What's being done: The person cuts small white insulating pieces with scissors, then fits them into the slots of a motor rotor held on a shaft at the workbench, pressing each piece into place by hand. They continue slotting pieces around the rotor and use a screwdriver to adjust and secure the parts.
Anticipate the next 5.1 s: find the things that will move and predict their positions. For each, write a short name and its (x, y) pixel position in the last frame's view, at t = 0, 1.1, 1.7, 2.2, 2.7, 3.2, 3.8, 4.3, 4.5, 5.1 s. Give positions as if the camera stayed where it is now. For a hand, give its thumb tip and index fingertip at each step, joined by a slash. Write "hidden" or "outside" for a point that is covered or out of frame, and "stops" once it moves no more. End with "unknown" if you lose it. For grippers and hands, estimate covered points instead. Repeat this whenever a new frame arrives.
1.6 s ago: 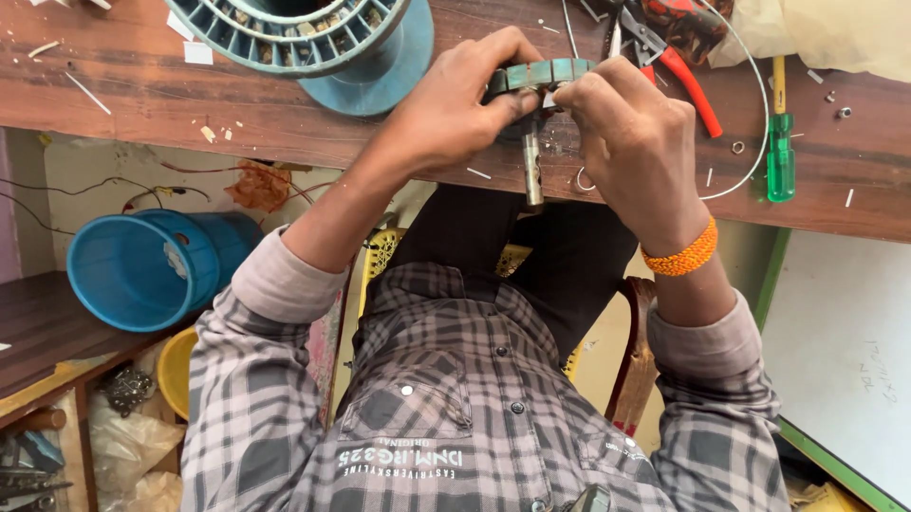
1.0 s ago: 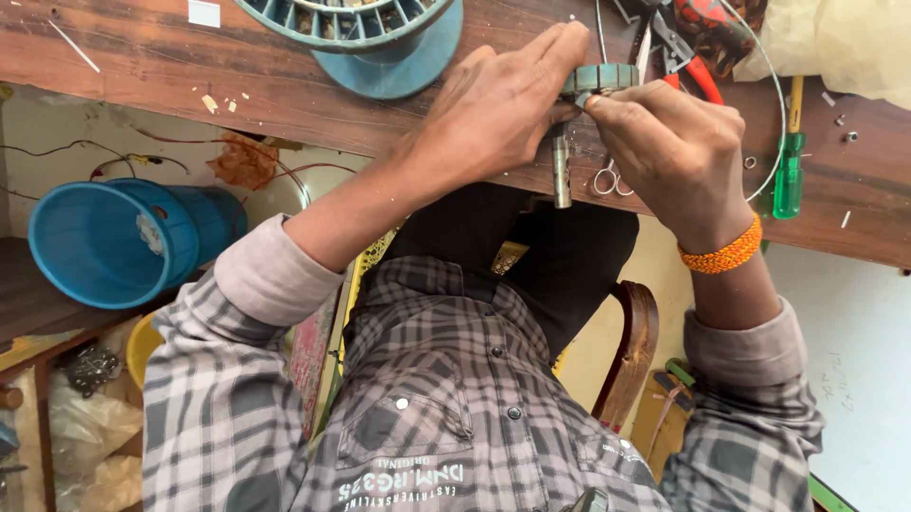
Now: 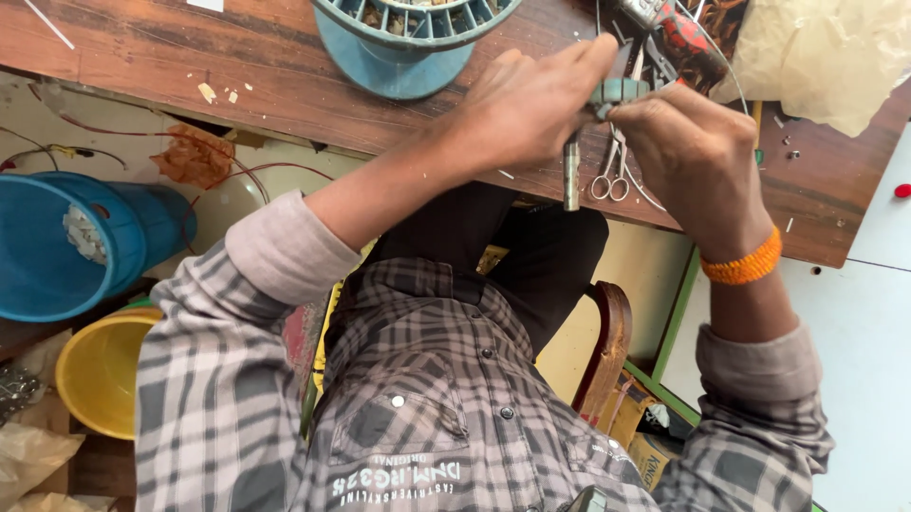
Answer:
small white insulating piece: (604, 111) (600, 110) (600, 113) (607, 120) (615, 111) (622, 117) (604, 109) (606, 105) (608, 112) (606, 105)
left hand: (584, 112)/(597, 56) (576, 123)/(589, 73) (583, 122)/(594, 59) (587, 124)/(601, 70) (590, 121)/(603, 60) (576, 115)/(601, 80) (565, 113)/(596, 76) (571, 109)/(599, 66) (572, 111)/(602, 69) (567, 105)/(593, 66)
right hand: (628, 118)/(624, 115) (611, 128)/(611, 117) (611, 129)/(611, 123) (622, 134)/(621, 126) (616, 128)/(614, 111) (626, 123)/(626, 109) (615, 129)/(602, 110) (622, 125)/(616, 104) (626, 120)/(626, 110) (615, 115)/(618, 108)

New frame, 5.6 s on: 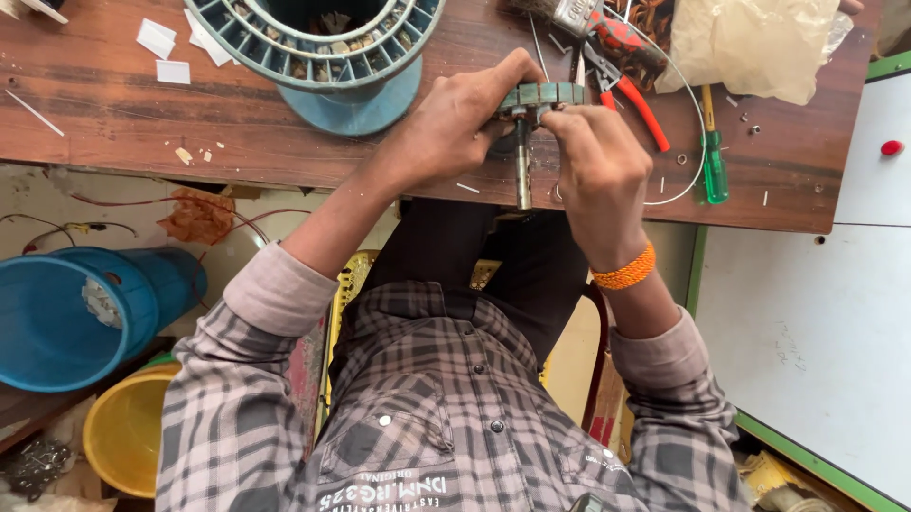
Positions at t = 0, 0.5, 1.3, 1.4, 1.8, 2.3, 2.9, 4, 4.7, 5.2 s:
motor rotor with copper windings on a shaft: (535, 98) (533, 102) (495, 137) (491, 142) (488, 149) (488, 145) (500, 153) (533, 137) (542, 107) (520, 162)
small white insulating piece: (542, 114) (539, 118) (491, 152) (488, 157) (485, 164) (487, 161) (497, 166) (541, 150) hidden hidden
left hand: (507, 124)/(528, 80) (506, 122)/(528, 82) (492, 162)/(486, 110) (488, 165)/(480, 117) (485, 170)/(474, 125) (481, 162)/(479, 121) (497, 179)/(495, 129) (525, 158)/(525, 117) (524, 121)/(543, 82) (521, 193)/(523, 137)
right hand: (561, 130)/(554, 114) (546, 128)/(544, 119) (494, 162)/(519, 105) (490, 166)/(516, 110) (486, 167)/(513, 118) (489, 164)/(513, 109) (504, 170)/(515, 125) (547, 154)/(559, 146) (554, 150)/(550, 118) (522, 182)/(540, 142)

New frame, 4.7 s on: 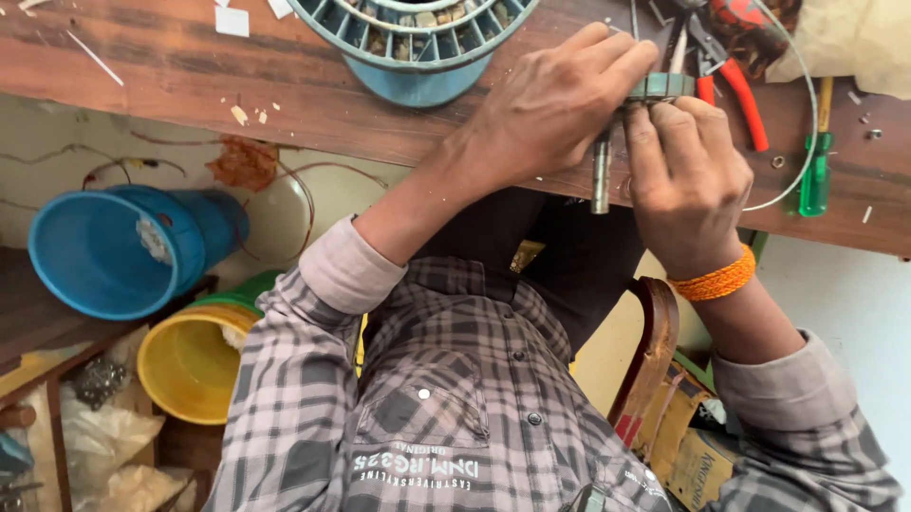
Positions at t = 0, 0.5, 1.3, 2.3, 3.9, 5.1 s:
motor rotor with copper windings on a shaft: (633, 90) (597, 151) (593, 147) (594, 145) (607, 113) (610, 97)
green-handled screwdriver with silver shaft: hidden hidden hidden hidden (909, 15) (679, 149)
left hand: (607, 102)/(640, 61) (592, 184)/(606, 124) (591, 180)/(587, 135) (591, 183)/(584, 138) (602, 138)/(622, 81) (604, 111)/(620, 72)
right hand: (638, 141)/(642, 105) (594, 173)/(621, 129) (594, 171)/(626, 126) (612, 164)/(655, 124) (873, 41)/(900, 28) (628, 103)/(652, 114)

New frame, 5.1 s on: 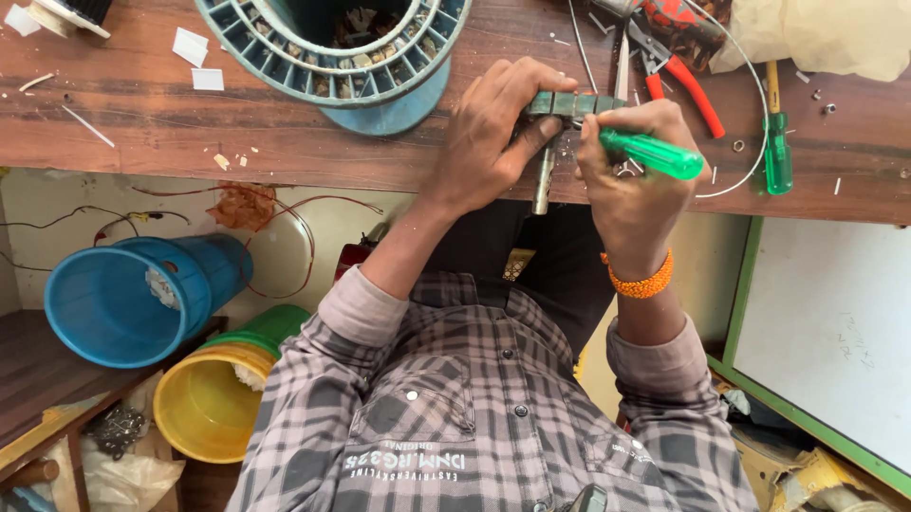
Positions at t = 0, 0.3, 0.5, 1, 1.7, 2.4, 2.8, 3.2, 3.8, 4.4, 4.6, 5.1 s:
motor rotor with copper windings on a shaft: (564, 107) (562, 122) (564, 143) stops
green-handled screwdriver with silver shaft: (633, 146) (612, 158) (729, 169) (782, 202) (679, 210) (642, 191) (701, 200) (745, 201) (672, 201) (663, 216) (662, 217) (680, 190)
left hand: (560, 120)/(569, 83) (563, 141)/(566, 95) (566, 173)/(566, 123) (583, 183)/(569, 144) (577, 176)/(560, 145) (582, 175)/(559, 143) (579, 177)/(562, 143) (568, 180)/(556, 145) (572, 185)/(560, 146) (575, 188)/(563, 147) (576, 188)/(564, 148) (570, 179)/(561, 140)
right hand: (580, 110)/(603, 117) (575, 142)/(599, 133) (663, 169)/(669, 149) (746, 192)/(766, 169) (639, 202)/(682, 184) (589, 172)/(631, 155) (666, 192)/(695, 170) (759, 196)/(733, 184) (649, 195)/(671, 173) (646, 205)/(666, 193) (643, 198)/(666, 191) (693, 186)/(691, 168)

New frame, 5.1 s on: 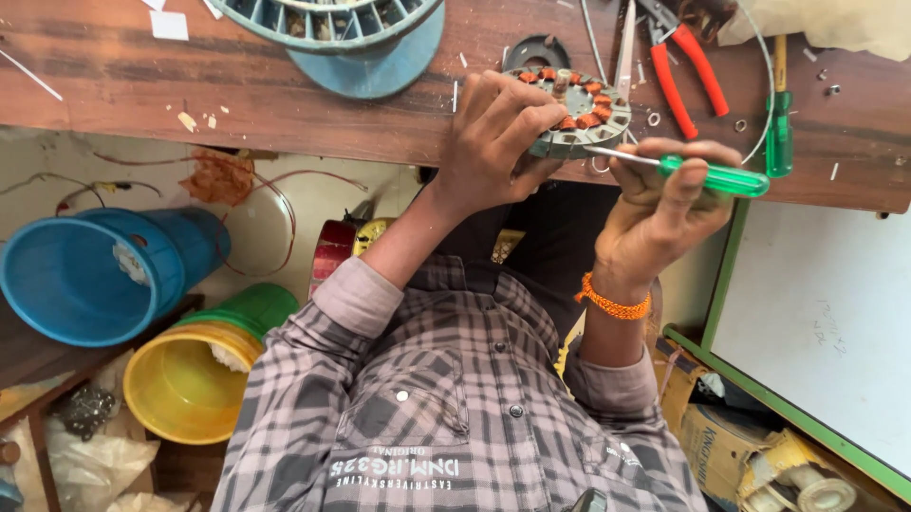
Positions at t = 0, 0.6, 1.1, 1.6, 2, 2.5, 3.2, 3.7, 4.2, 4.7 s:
motor rotor with copper windings on a shaft: (561, 110) (553, 106) (554, 92) (544, 120) (542, 121) (552, 117) (563, 59) (569, 52) (565, 58) (560, 64)
green-handled screwdriver with silver shaft: (683, 168) (731, 177) (742, 199) (708, 211) (689, 211) (697, 193) (680, 81) (675, 84) (710, 92) (689, 92)
left hand: (567, 154)/(560, 110) (536, 134)/(576, 95) (548, 112)/(555, 69) (533, 169)/(539, 119) (529, 162)/(538, 117) (528, 138)/(575, 94) (551, 79)/(584, 33) (560, 75)/(590, 28) (558, 78)/(584, 35) (545, 83)/(572, 44)
right hand: (698, 163)/(696, 145) (758, 172)/(739, 154) (762, 195)/(737, 177) (723, 205)/(704, 196) (697, 202)/(681, 197) (705, 178)/(695, 172) (636, 57)/(659, 49) (631, 66)/(644, 70) (714, 81)/(702, 72) (662, 80)/(666, 70)

